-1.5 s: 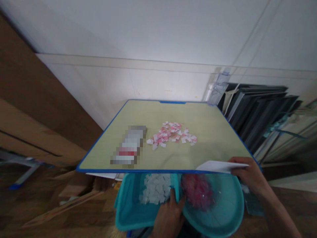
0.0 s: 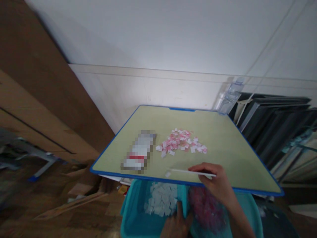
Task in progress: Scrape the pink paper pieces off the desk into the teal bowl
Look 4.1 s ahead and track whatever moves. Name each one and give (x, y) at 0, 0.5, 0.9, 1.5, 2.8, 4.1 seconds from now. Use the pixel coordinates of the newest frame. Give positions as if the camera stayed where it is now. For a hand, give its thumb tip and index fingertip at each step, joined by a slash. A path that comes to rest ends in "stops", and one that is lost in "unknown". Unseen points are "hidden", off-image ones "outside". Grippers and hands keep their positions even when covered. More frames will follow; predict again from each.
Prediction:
white plastic scraper card: (193, 173) (189, 171) (188, 174) (192, 169) (183, 159) (183, 168)
small white paper piece: (168, 175) (166, 177) (165, 180) hidden hidden hidden
small white paper piece: (171, 153) (171, 153) (171, 153) (171, 153) (163, 164) (161, 177)
right hand: (201, 176)/(191, 174) (196, 174)/(193, 178) (194, 178)/(193, 183) (197, 172)/(194, 175) (189, 161)/(188, 165) (189, 170)/(188, 174)

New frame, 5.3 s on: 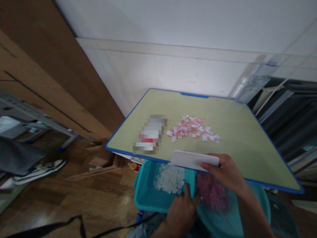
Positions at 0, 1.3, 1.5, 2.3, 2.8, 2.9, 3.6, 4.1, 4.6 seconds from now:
white plastic scraper card: (194, 161) (195, 149) (216, 151) (208, 148) (196, 144) (197, 145) (196, 144) (214, 150) (196, 145)
right hand: (201, 163)/(201, 169) (200, 152)/(199, 151) (220, 154)/(219, 151) (213, 151)/(212, 148) (200, 146)/(199, 146) (201, 146)/(201, 146) (200, 145)/(200, 147) (219, 151)/(219, 152) (202, 148)/(202, 149)

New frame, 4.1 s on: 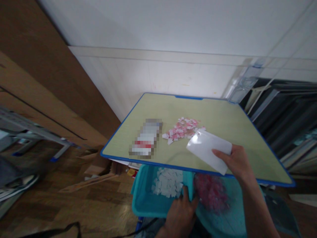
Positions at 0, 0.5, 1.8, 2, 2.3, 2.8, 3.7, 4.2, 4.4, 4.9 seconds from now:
white plastic scraper card: (210, 150) (192, 147) (202, 139) (194, 143) (195, 151) (211, 156) (214, 152) (248, 135) (245, 135) (239, 154)
right hand: (214, 151)/(214, 152) (197, 149)/(198, 151) (207, 143)/(201, 142) (202, 145)/(192, 143) (202, 150)/(198, 151) (221, 157)/(214, 156) (220, 155)/(221, 156) (252, 143)/(250, 141) (249, 142)/(247, 139) (245, 159)/(237, 155)

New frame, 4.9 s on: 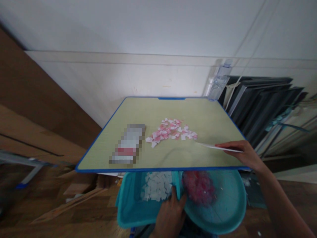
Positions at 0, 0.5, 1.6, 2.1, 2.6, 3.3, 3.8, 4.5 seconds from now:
white plastic scraper card: (219, 147) (221, 157) (211, 155) (216, 162) (219, 167) (218, 152) (211, 139) (214, 150)
right hand: (223, 151)/(218, 148) (226, 158)/(220, 156) (214, 159)/(211, 159) (220, 166)/(217, 167) (220, 169)/(214, 169) (221, 156)/(216, 153) (214, 143)/(210, 143) (217, 153)/(213, 152)

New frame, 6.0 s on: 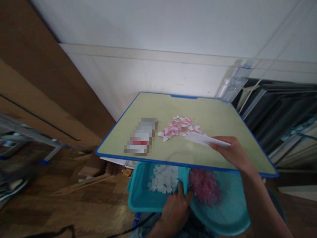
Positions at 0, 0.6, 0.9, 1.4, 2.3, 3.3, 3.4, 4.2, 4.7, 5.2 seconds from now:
white plastic scraper card: (207, 139) (214, 145) (208, 149) (185, 156) (186, 153) (189, 143) (193, 145) (188, 149) (186, 151) (182, 149)
small white paper piece: hidden (190, 147) (184, 154) (165, 158) (164, 163) hidden hidden hidden hidden hidden
small white paper piece: (165, 139) (165, 139) (165, 139) (165, 139) (165, 139) (172, 146) (174, 148) (168, 154) (164, 157) (163, 159)
right hand: (210, 145)/(206, 143) (219, 147)/(219, 151) (214, 152)/(219, 158) (191, 159)/(196, 164) (191, 156)/(193, 158) (194, 144)/(189, 146) (198, 146)/(194, 149) unknown

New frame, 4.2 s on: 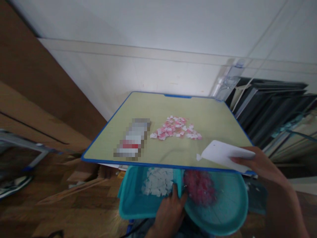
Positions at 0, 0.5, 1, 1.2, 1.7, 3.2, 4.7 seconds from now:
white plastic scraper card: (182, 150) (179, 153) (175, 151) (175, 154) (192, 141) (190, 137) (181, 159)
small white paper piece: (161, 156) (157, 160) (156, 162) (154, 166) hidden hidden hidden
small white paper piece: hidden hidden hidden hidden hidden (168, 147) (160, 165)

